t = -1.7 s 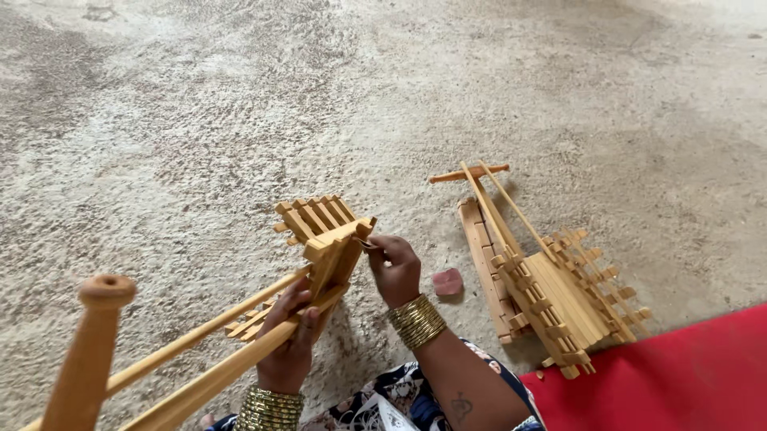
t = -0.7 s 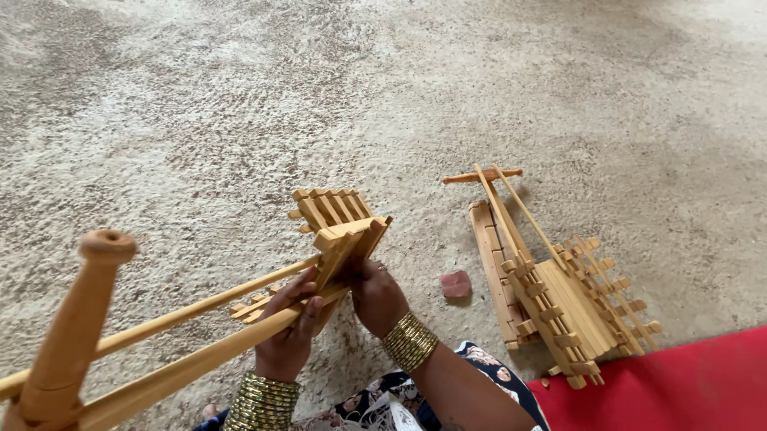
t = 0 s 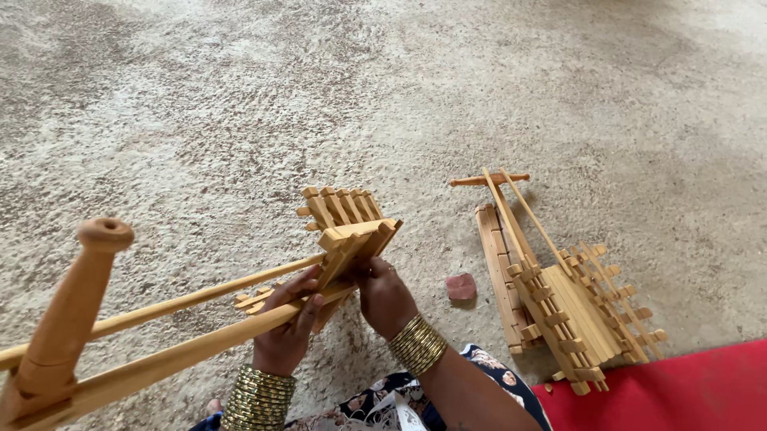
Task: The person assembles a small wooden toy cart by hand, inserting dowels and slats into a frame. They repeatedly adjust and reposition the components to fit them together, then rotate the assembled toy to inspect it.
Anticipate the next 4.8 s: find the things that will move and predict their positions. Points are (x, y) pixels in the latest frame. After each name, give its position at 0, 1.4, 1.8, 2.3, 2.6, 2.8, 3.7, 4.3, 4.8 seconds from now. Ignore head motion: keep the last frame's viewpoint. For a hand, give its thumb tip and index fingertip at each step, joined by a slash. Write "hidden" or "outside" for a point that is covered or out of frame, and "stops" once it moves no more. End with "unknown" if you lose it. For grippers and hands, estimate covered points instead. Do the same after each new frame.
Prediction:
wooden toy cart with long shafts: (336, 266) (343, 270) (335, 276) (341, 267) (341, 259) (342, 256) (330, 249) (320, 248) (304, 252)
left hand: (319, 298)/(312, 271) (326, 306)/(319, 288) (311, 309)/(307, 285) (330, 304)/(318, 272) (336, 301)/(323, 266) (334, 300)/(323, 265) (319, 284)/(306, 254) (310, 275)/(297, 249) (295, 273)/(283, 248)
right hand: (362, 275)/(358, 273) (391, 257)/(389, 245) (357, 287)/(354, 275) (352, 287)/(354, 274) (373, 253)/(373, 245) (373, 250)/(375, 240) (352, 274)/(341, 264) (360, 262)/(353, 252) (343, 262)/(337, 249)

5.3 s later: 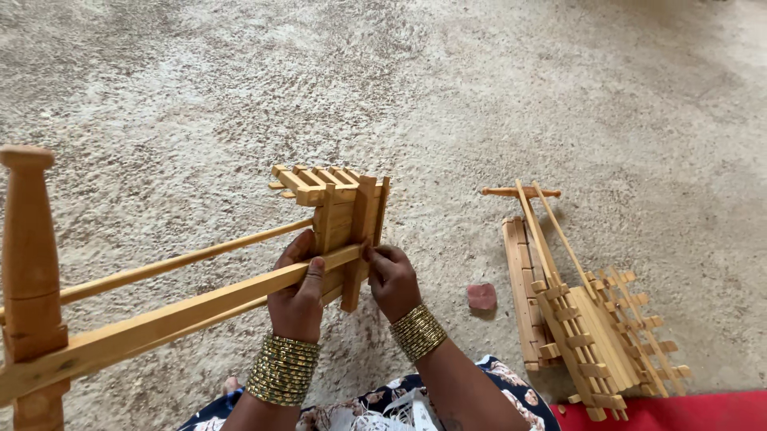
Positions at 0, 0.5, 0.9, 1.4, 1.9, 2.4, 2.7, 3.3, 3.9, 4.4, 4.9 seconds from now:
wooden toy cart with long shafts: (328, 239) (331, 240) (318, 241) (293, 233) (296, 235) (296, 239) (288, 240) (303, 242) (290, 248) stops
left hand: (318, 260)/(307, 236) (323, 259)/(311, 234) (302, 255)/(292, 233) (280, 250)/(280, 225) (270, 249)/(276, 227) (269, 252)/(271, 232) (259, 250)/(263, 232) (274, 255)/(279, 235) (260, 258)/(261, 237) (263, 257)/(266, 238) (268, 258)/(272, 239)
right hand: (369, 258)/(366, 244) (364, 258)/(360, 242) (317, 320)/(312, 311) (325, 290)/(313, 279) (342, 277)/(338, 274) (325, 301)/(328, 308) (355, 274)/(344, 275) (337, 306)/(332, 314) (341, 287)/(340, 283) (369, 252)/(364, 244) (368, 258)/(365, 255)

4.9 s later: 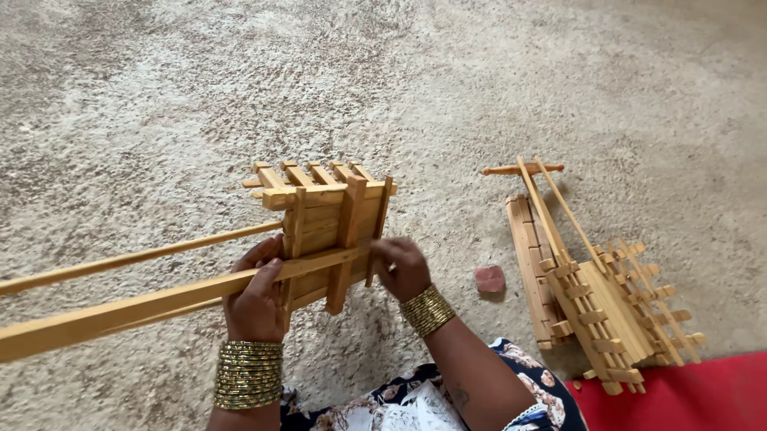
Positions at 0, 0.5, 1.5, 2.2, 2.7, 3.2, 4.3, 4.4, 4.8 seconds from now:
wooden toy cart with long shafts: (300, 245) (329, 245) (343, 243) (356, 246) (361, 250) (352, 246) (343, 245) (348, 247) (341, 243)
left hand: (273, 260)/(275, 240) (304, 262)/(302, 239) (329, 265)/(326, 241) (345, 268)/(338, 244) (343, 272)/(337, 243) (333, 268)/(328, 243) (325, 267)/(320, 242) (330, 269)/(325, 245) (323, 265)/(315, 240)
right hand: (373, 250)/(371, 247) (371, 252)/(368, 258) (350, 249)/(344, 245) (380, 243)/(371, 234) (383, 230)/(383, 217) (377, 235)/(381, 234) (395, 222)/(392, 218) (419, 213)/(418, 208) (374, 245)/(371, 240)

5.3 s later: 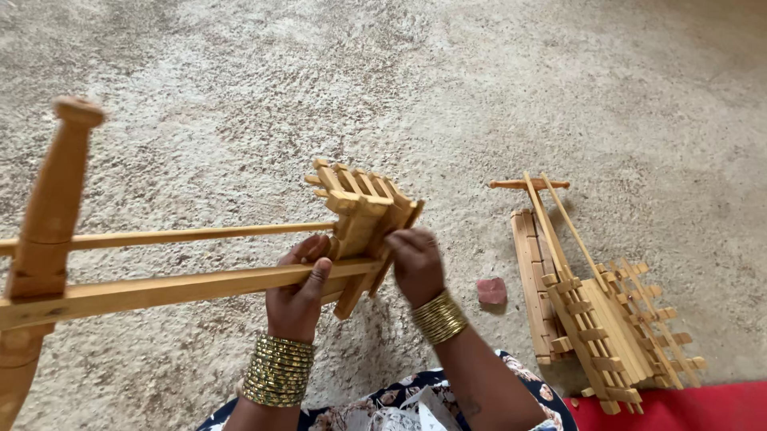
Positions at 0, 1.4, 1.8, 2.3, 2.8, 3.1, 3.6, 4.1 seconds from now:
wooden toy cart with long shafts: (342, 244) (321, 246) (305, 243) (322, 241) (306, 241) stops
left hand: (323, 262)/(315, 238) (301, 255)/(295, 235) (281, 251)/(279, 233) (300, 253)/(296, 239) (280, 251)/(283, 236) (288, 252)/(287, 237) (292, 248)/(290, 234) (281, 248)/(282, 234)
right hand: (386, 239)/(385, 240) (376, 257)/(373, 249) (361, 286)/(356, 286) (333, 288)/(335, 283) (338, 283)/(339, 280) (342, 295)/(341, 295) (355, 277)/(352, 286) (389, 257)/(382, 252)

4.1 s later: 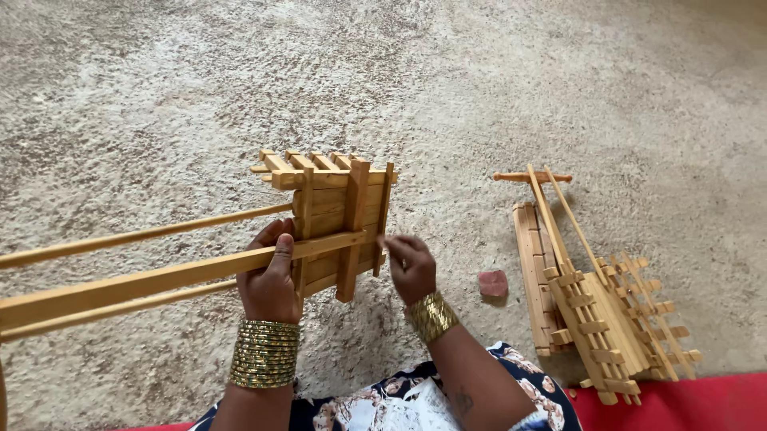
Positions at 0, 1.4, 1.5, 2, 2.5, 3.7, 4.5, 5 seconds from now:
wooden toy cart with long shafts: (309, 231) (305, 240) (305, 239) (314, 242) (293, 237) (319, 249) (317, 251) (324, 251)
small folded piece of sandpaper: (382, 241) (394, 240) (398, 235) (418, 213) (391, 235) (427, 220) (427, 221) (444, 230)
left hand: (283, 237)/(284, 222) (273, 244)/(272, 228) (275, 242)/(274, 226) (288, 245)/(287, 225) (262, 238)/(263, 223) (276, 254)/(284, 237) (273, 249)/(275, 233) (286, 252)/(287, 237)
right hand: (390, 247)/(384, 243) (393, 245)/(389, 239) (381, 252)/(375, 245) (418, 228)/(415, 210) (395, 246)/(389, 236) (434, 233)/(430, 214) (431, 233)/(426, 221) (452, 236)/(447, 222)

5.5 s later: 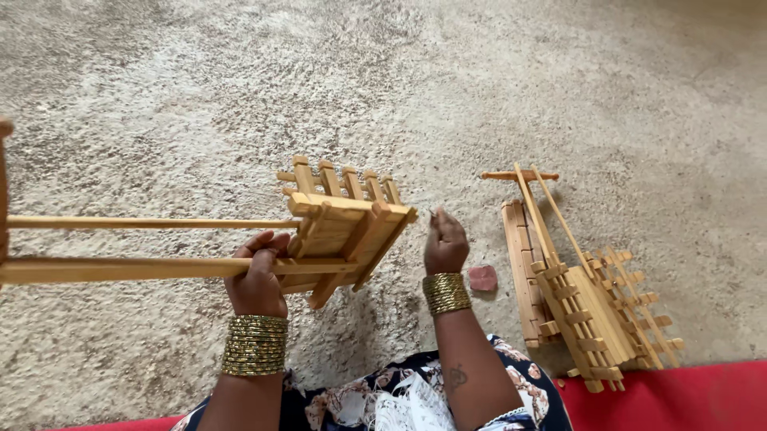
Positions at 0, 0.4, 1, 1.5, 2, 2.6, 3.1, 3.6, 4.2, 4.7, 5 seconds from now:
wooden toy cart with long shafts: (307, 247) (321, 250) (332, 244) (332, 260) (350, 271) (361, 262) (333, 256) (338, 253) (365, 253) stops
left hand: (269, 249)/(272, 235) (284, 254)/(288, 243) (300, 243)/(304, 228) (307, 261)/(309, 251) (319, 270)/(324, 259) (358, 266)/(361, 247) (361, 253)/(363, 238) (359, 247)/(359, 232) (353, 252)/(353, 235) (346, 253)/(349, 237) (342, 257)/(345, 241)
right hand: (435, 220)/(435, 215) (426, 232)/(421, 227) (424, 229)/(417, 220) (424, 244)/(412, 238) (422, 261)/(418, 254) (420, 248)/(418, 238) (377, 266)/(373, 256) (377, 248)/(377, 247) (390, 243)/(389, 236) (412, 231)/(417, 227) (431, 214)/(433, 215)

